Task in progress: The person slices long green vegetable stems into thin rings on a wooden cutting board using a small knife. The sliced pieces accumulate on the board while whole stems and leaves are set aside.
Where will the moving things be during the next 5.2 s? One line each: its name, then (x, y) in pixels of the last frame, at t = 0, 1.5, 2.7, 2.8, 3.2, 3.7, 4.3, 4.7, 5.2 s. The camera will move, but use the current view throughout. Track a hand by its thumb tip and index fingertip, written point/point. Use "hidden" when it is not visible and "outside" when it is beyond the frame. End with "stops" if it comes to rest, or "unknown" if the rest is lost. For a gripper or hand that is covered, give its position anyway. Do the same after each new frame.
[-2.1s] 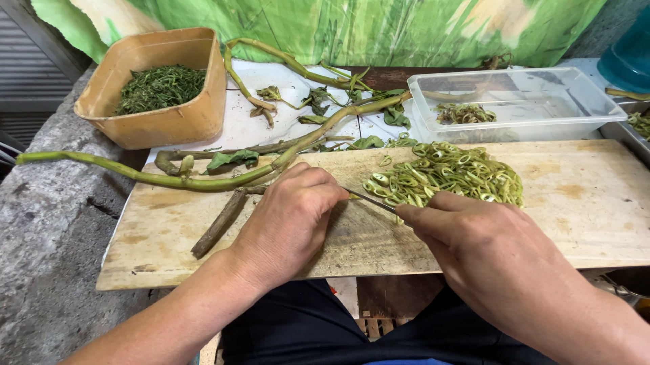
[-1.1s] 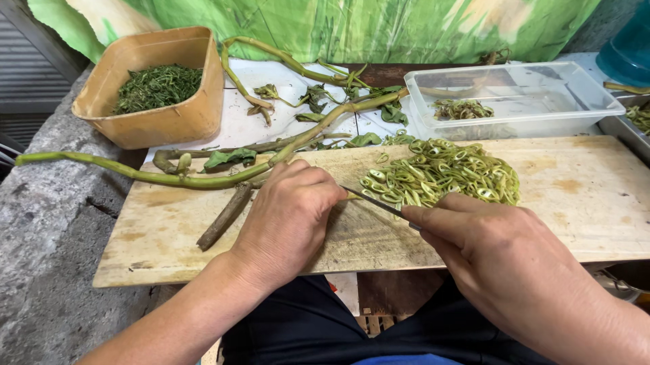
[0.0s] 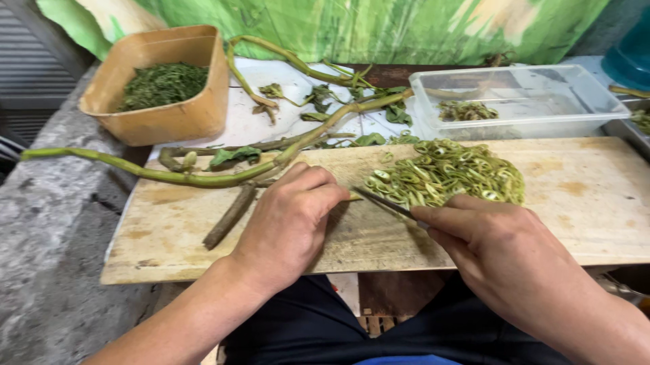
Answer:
small knife: (394, 207) (386, 211) (395, 211) (396, 214) (379, 206) (397, 209) (370, 205) (398, 196) (389, 216)
bent brownish vegetable stem: (238, 208) (238, 209) (252, 203) (252, 205) (254, 204) (255, 204) (251, 204) stops
right hand: (438, 235)/(417, 215) (424, 240)/(406, 220) (440, 239)/(415, 216) (441, 246)/(417, 220) (419, 242)/(395, 213) (439, 240)/(417, 214) (414, 239)/(386, 210) (440, 230)/(421, 206) (432, 252)/(408, 221)

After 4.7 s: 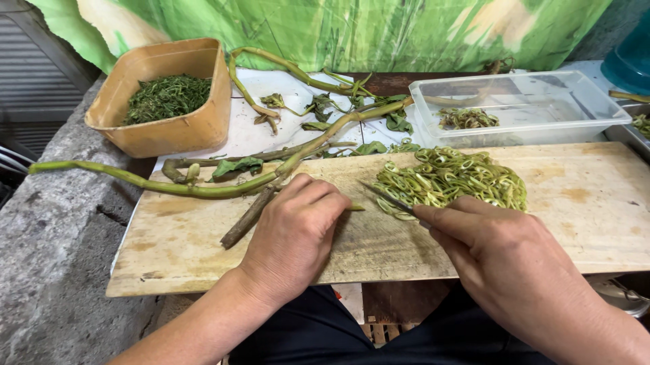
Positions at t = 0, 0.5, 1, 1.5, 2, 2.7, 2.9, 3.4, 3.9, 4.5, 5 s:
small knife: (398, 204) (389, 224) (385, 220) (395, 217) (376, 211) (395, 219) (393, 219) (402, 209) (391, 219) (397, 209) (392, 222)
bent brownish vegetable stem: (253, 213) (252, 215) (253, 213) (257, 216) (258, 216) (261, 216) (261, 216) (259, 219) (258, 218) (255, 223) (255, 228)
right hand: (441, 237)/(421, 213) (433, 259)/(409, 228) (429, 251)/(404, 223) (438, 250)/(414, 223) (411, 242)/(389, 216) (434, 248)/(413, 226) (428, 246)/(407, 222) (441, 237)/(421, 215) (428, 251)/(411, 227) (430, 237)/(415, 215) (432, 254)/(411, 230)

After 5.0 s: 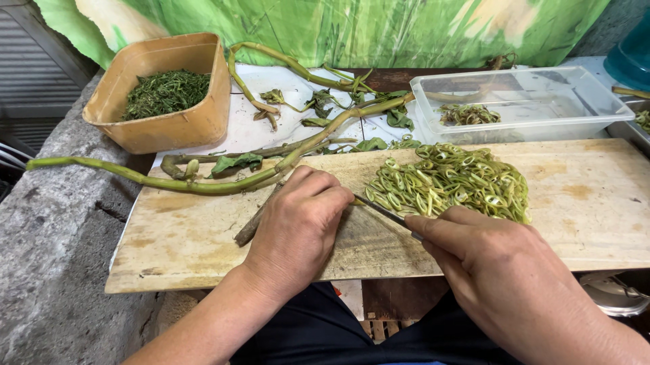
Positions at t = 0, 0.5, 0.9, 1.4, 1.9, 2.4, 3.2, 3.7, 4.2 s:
small knife: (392, 217) (380, 208) (388, 214) (367, 205) (386, 211) (381, 211) (393, 214) (389, 209) (389, 215)
bent brownish vegetable stem: (253, 223) (252, 223) (253, 224) (250, 226) (250, 229) (250, 230) stops
right hand: (432, 249)/(411, 225) (416, 237)/(398, 212) (426, 242)/(408, 221) (401, 235)/(385, 212) (424, 241)/(405, 218) (419, 242)/(398, 219) (434, 248)/(414, 223) (430, 237)/(406, 211) (430, 247)/(410, 221)

